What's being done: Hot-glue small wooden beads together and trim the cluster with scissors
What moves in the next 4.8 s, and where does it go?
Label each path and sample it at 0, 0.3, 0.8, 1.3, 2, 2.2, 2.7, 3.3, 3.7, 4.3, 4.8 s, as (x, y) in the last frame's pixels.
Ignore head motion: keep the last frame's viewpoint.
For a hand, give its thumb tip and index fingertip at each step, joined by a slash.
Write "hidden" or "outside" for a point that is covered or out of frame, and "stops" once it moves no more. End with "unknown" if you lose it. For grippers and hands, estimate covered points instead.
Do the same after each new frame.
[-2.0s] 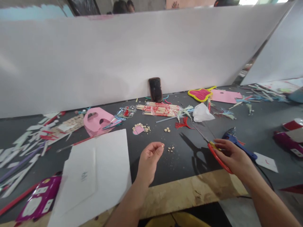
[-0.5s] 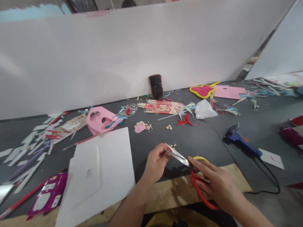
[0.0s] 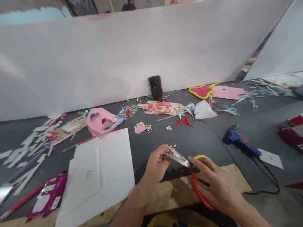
red and yellow handled scissors: (192, 169) (192, 169) (194, 170) (194, 170) (199, 166) (202, 162) stops
left hand: (176, 154)/(174, 158) (175, 156)/(174, 159) (176, 155)/(175, 159) (176, 154)/(176, 158) (172, 153)/(171, 153) (167, 151)/(170, 153) (166, 146)/(170, 146) (166, 146)/(171, 148) (170, 152)/(168, 153) (172, 146)/(173, 149) (167, 145)/(170, 148)
right hand: (193, 178)/(188, 159) (195, 176)/(187, 159) (192, 181)/(187, 159) (199, 174)/(187, 159) (195, 170)/(192, 154) (202, 166)/(200, 152) (205, 167)/(202, 153) stops

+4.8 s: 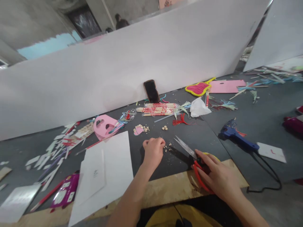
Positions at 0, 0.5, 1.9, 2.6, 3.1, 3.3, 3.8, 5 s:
red and yellow handled scissors: (197, 161) (197, 159) (198, 161) (197, 161) (191, 170) (189, 173) (189, 175) (200, 148)
left hand: (162, 144)/(165, 146) (154, 150)/(158, 149) (160, 148)/(162, 148) (164, 150)/(166, 153) (168, 151)/(170, 155) (167, 154)/(169, 157) (165, 156)/(167, 159) unknown
right hand: (197, 164)/(195, 151) (198, 163)/(194, 151) (198, 163)/(195, 151) (198, 163)/(196, 151) (192, 176)/(185, 159) (190, 177)/(183, 160) (188, 179)/(181, 163) (202, 146)/(204, 154)

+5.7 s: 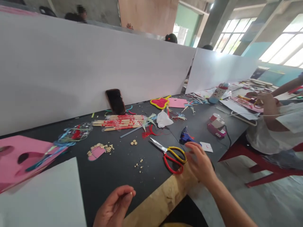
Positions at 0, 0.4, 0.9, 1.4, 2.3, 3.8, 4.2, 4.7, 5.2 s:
blue hot glue gun: (187, 139) (189, 140) (188, 139) (189, 140) (183, 140) (199, 131) (165, 165) (161, 169) (160, 168)
small wooden bead cluster: (131, 193) (134, 191) (131, 189) (133, 168) (126, 165) (126, 165) (128, 167) (132, 169) (135, 169)
left hand: (133, 192)/(131, 191) (135, 192)/(135, 190) (132, 189)/(132, 187) (133, 169)/(133, 166) (124, 167)/(127, 164) (127, 165)/(126, 163) (129, 169)/(128, 164) (133, 169)/(132, 169) (136, 169)/(134, 168)
right hand: (187, 152)/(185, 146) (193, 146)/(191, 142) (177, 155)/(174, 152) (190, 142)/(187, 138) (138, 159)/(134, 160) (195, 135)/(195, 127) (168, 171)/(160, 176) (167, 170)/(158, 187) (164, 170)/(158, 186)

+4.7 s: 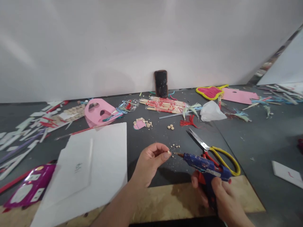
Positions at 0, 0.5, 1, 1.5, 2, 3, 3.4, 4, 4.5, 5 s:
blue hot glue gun: (207, 170) (205, 168) (205, 169) (205, 169) (209, 169) (229, 148) stops
small wooden bead: hidden hidden hidden hidden hidden hidden (178, 150) (174, 155) stops
right hand: (213, 175)/(194, 186) (209, 172)/(194, 185) (208, 173)/(194, 182) (206, 174)/(198, 189) (213, 176)/(197, 186) (177, 152)/(173, 153) (176, 148)/(175, 152) (173, 151)/(174, 158) stops

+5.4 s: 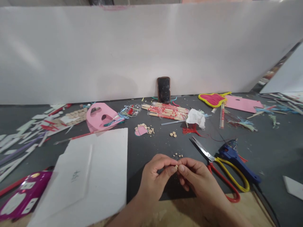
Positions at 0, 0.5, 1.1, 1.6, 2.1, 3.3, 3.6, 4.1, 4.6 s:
blue hot glue gun: (235, 158) (235, 158) (235, 158) (235, 158) (235, 158) (235, 158) (235, 158) (245, 158) (264, 198)
small wooden bead cluster: (176, 166) (167, 156) hidden hidden hidden hidden hidden hidden (186, 160)
small wooden bead: (178, 166) (205, 171) (205, 171) (205, 171) hidden (163, 165) hidden hidden hidden
left hand: (175, 165)/(178, 166) (166, 157)/(168, 157) (166, 164)/(170, 165) (197, 179)/(199, 174) (208, 174)/(205, 172) (159, 163)/(162, 161) (169, 164)/(173, 161) (178, 156)/(182, 159) (182, 158)/(184, 161)
right hand: (176, 163)/(176, 170) (194, 151)/(195, 157) (253, 176)/(254, 165) (234, 187)/(229, 176) (251, 207)/(241, 194) (287, 215)/(282, 215) (268, 194)/(263, 175) (250, 164)/(248, 152) (263, 209)/(245, 199)

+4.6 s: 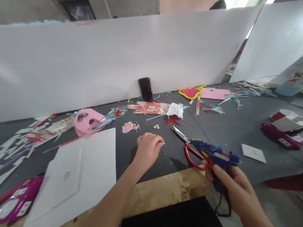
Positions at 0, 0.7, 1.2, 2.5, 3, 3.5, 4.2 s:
blue hot glue gun: (216, 156) (191, 158) (191, 159) stops
right hand: (213, 163)/(206, 161) (194, 165)/(185, 170) (192, 165)/(185, 171) (190, 166)/(182, 172) (190, 167)/(183, 176) (191, 168)/(183, 174) (190, 167)/(183, 171)

